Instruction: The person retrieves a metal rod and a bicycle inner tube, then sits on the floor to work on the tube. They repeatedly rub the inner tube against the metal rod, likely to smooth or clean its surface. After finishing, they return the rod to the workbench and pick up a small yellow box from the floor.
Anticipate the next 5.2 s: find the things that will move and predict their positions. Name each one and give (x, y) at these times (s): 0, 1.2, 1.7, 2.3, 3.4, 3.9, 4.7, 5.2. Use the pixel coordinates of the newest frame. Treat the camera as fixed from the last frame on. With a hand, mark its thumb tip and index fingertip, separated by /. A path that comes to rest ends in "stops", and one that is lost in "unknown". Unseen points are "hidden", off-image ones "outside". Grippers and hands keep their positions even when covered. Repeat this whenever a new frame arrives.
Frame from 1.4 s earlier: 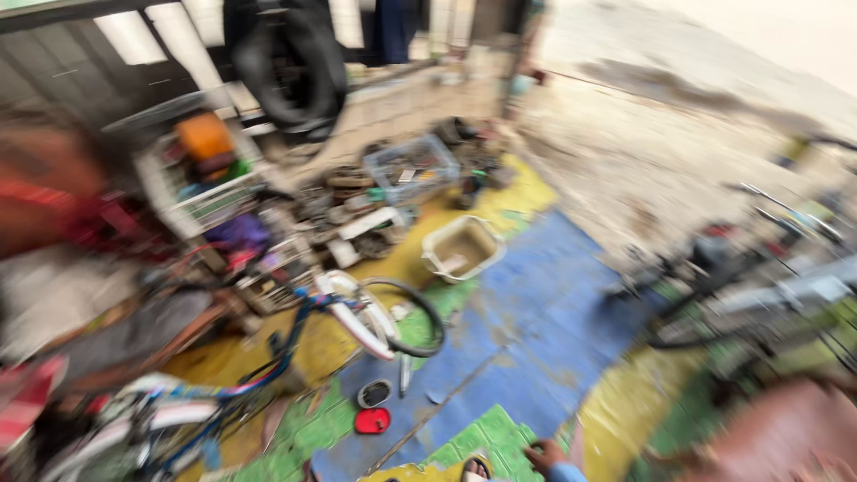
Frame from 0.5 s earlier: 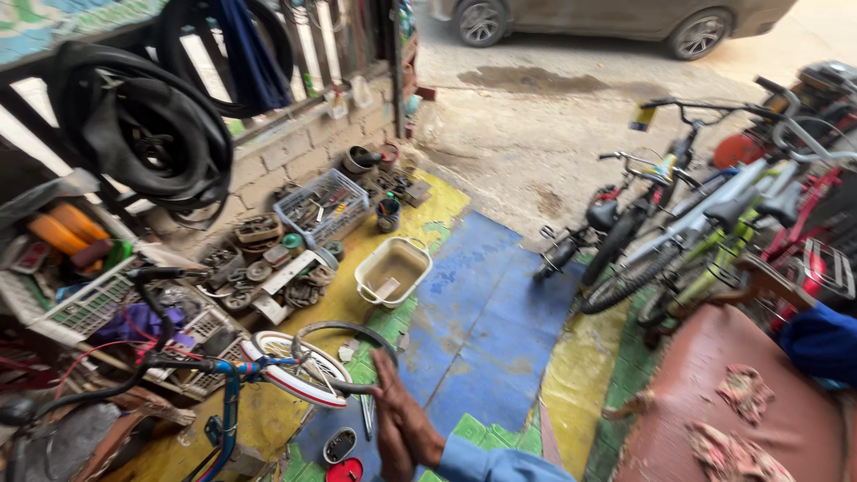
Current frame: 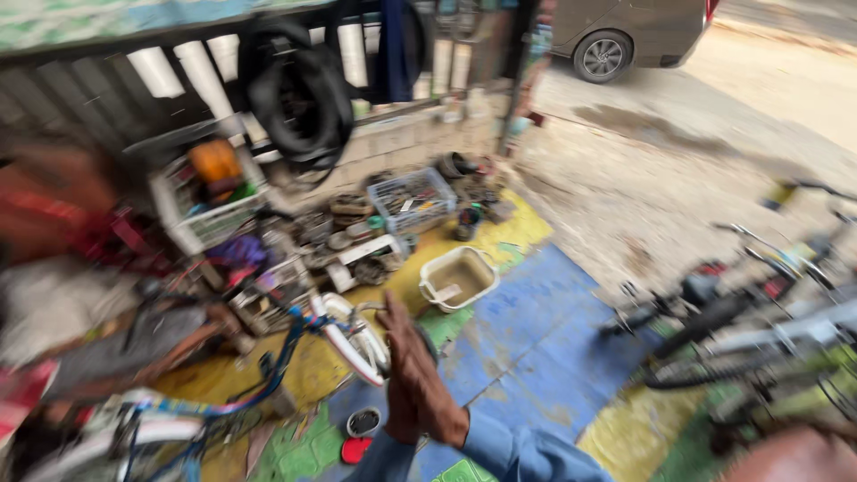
white plastic pipe: hidden outside outside outside outside outside (84, 442) (333, 426)
thin hacksaw blade: hidden hidden hidden hidden outside outside outside (340, 410)
left hand: (399, 339)/(409, 314) outside outside outside outside outside (63, 453)/(70, 447) (294, 415)/(329, 450)
right hand: (402, 351)/(391, 310) outside outside outside outside outside outside (321, 459)/(337, 450)

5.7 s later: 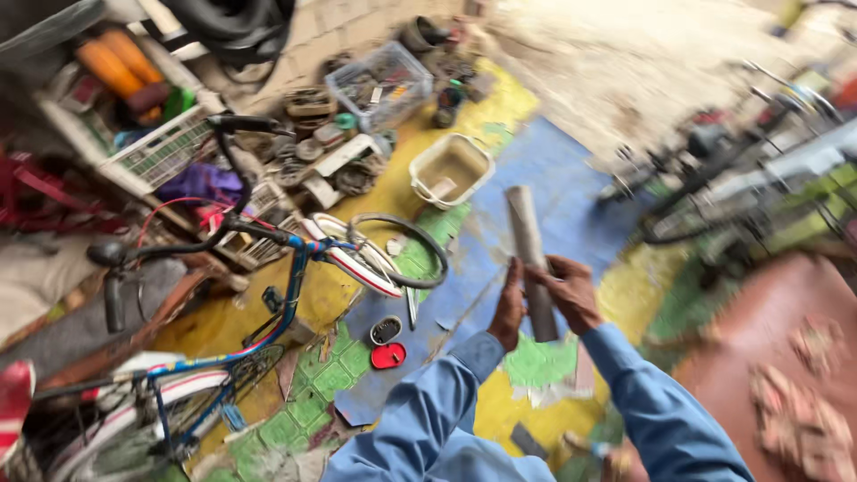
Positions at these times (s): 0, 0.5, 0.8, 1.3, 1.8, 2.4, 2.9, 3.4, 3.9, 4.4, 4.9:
white plastic pipe: (532, 264) (538, 166) (525, 147) (496, 128) (480, 139) (448, 187) (434, 244) (469, 276) (456, 261) (439, 247) (438, 248)
thin hacksaw blade: (530, 241) (513, 146) (502, 137) (474, 121) (453, 135) (436, 190) (433, 237) (431, 270) (425, 242) (422, 230) (436, 232)
left hand: (510, 260)/(531, 257) (527, 167)/(532, 170) (526, 179)/(527, 188) (590, 305)/(584, 302) (623, 246)/(616, 249) (453, 198)/(442, 201) (433, 235)/(430, 244) (465, 267)/(463, 280) (442, 257)/(450, 260) (429, 255)/(443, 253) (434, 253)/(427, 249)
right hand: (530, 270)/(533, 267) (535, 178)/(532, 180) (521, 155)/(519, 159) (497, 137)/(496, 143) (481, 149)/(479, 152) (449, 198)/(441, 195) (435, 235)/(428, 233) (446, 265)/(433, 263) (442, 246)/(441, 243) (436, 234)/(436, 242) (453, 246)/(451, 250)

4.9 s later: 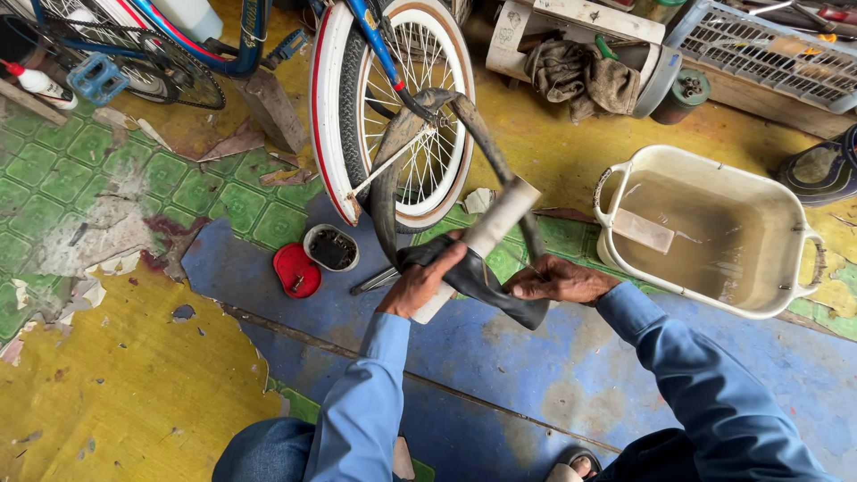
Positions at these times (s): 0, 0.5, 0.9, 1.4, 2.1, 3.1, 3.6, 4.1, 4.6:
white plastic pipe: (475, 250) (436, 222) (430, 223) (468, 247) (478, 250) (495, 260) (500, 271) (497, 273) (518, 293)
thin hacksaw blade: (528, 241) (519, 266) (512, 286) (521, 327) (543, 228) (521, 228) (506, 237) (518, 216) (521, 252)
black bicycle inner tube: (458, 208) (434, 209) (457, 184) (441, 199) (453, 202) (451, 194) (450, 192) (453, 191) (463, 204)
left hand: (462, 248)/(473, 234) (405, 221)/(429, 211) (416, 219)/(431, 235) (445, 238)/(465, 263) (456, 245)/(471, 261) (477, 248)/(492, 268) (478, 249)/(503, 272) (478, 258)/(508, 271) (508, 281)/(523, 322)
right hand: (514, 292)/(506, 292) (485, 294)/(468, 290) (554, 258)/(555, 251) (524, 297)/(517, 268) (516, 278)/(514, 276) (519, 280)/(519, 264) (516, 291)/(503, 252) (525, 275)/(520, 270) (539, 306)/(537, 303)

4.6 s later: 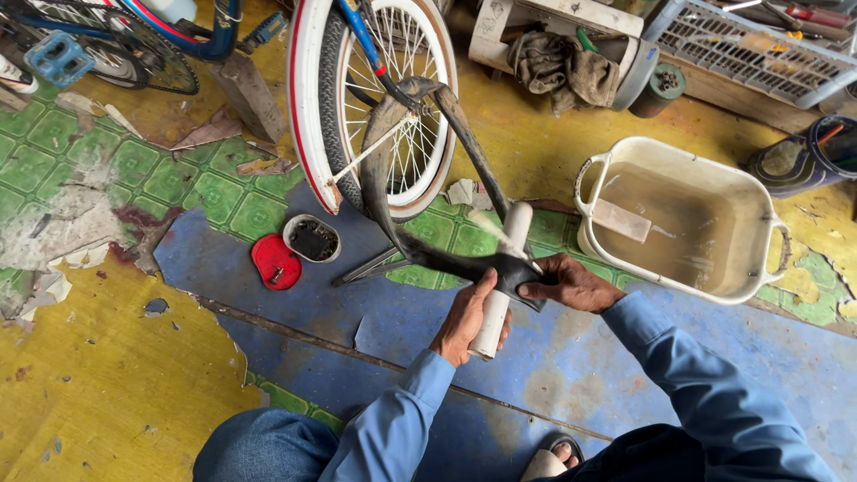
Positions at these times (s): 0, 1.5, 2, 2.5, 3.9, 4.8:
white plastic pipe: (501, 280) (498, 271) (503, 267) (483, 258) (483, 253) (451, 201)
thin hacksaw blade: (503, 240) (522, 226) (522, 232) (495, 229) (267, 213) (463, 141)
black bicycle inner tube: (446, 190) (441, 179) (433, 179) (421, 181) (417, 199) (403, 167)
left hand: (491, 268)/(506, 309) (461, 258)/(528, 279) (478, 258)/(525, 274) (468, 255)/(496, 271) (478, 277)/(485, 284) (425, 188)/(473, 211)
right hand: (522, 293)/(519, 291) (512, 283)/(513, 275) (520, 273)/(513, 270) (513, 271)/(511, 277) (300, 231)/(303, 226) (507, 190)/(502, 197)

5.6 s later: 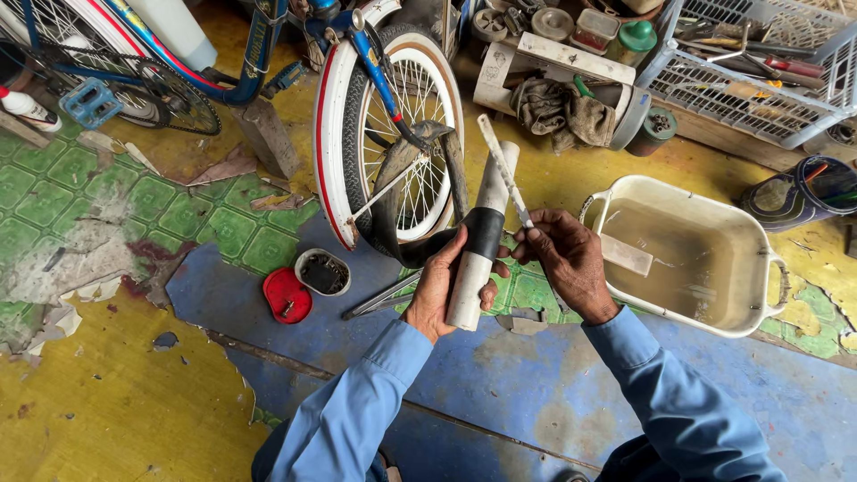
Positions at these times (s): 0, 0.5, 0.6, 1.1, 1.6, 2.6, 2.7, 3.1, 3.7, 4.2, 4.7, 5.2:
thin hacksaw blade: (508, 175) (503, 249) (503, 255) (523, 242) (531, 235) (537, 230) (523, 245) (542, 237) (519, 250) stops
left hand: (457, 225)/(502, 249) (459, 229)/(504, 257) (458, 229)/(506, 258) (461, 237)/(507, 262) (455, 232)/(507, 264) (468, 238)/(505, 258) (468, 240)/(501, 254) (471, 242)/(501, 249) (471, 242)/(501, 250) (469, 244)/(503, 252) (465, 243)/(501, 251) (464, 237)/(506, 254)
right hand: (532, 233)/(525, 220) (527, 247)/(520, 243) (530, 248)/(519, 243) (544, 248)/(527, 242) (540, 257)/(528, 233) (550, 256)/(537, 235) (549, 241)/(529, 233) (548, 259)/(529, 236) (547, 252)/(523, 238) (544, 261)/(526, 239) (547, 256)/(528, 239) (552, 260)/(530, 240)

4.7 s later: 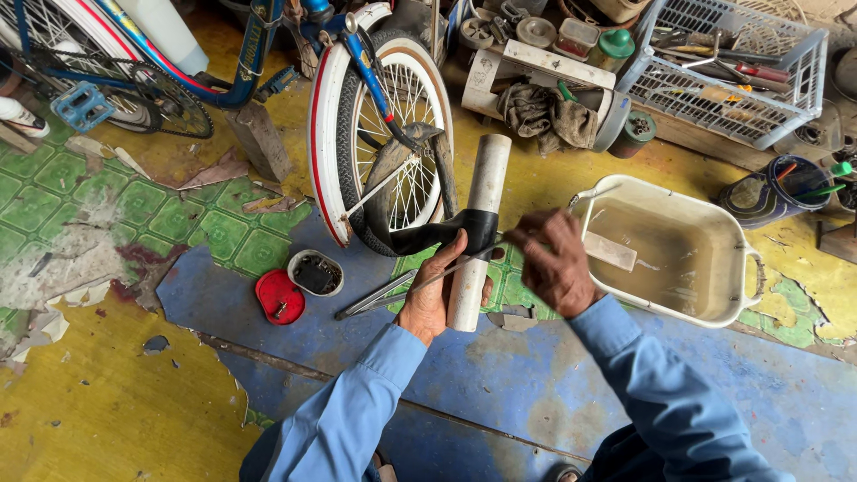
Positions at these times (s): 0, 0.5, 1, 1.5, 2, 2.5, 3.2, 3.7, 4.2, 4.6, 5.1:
thin hacksaw blade: (506, 242) (511, 240) (509, 238) (504, 245) (503, 247) (510, 240) (516, 238) (512, 241) (515, 240) (545, 223) (546, 225)

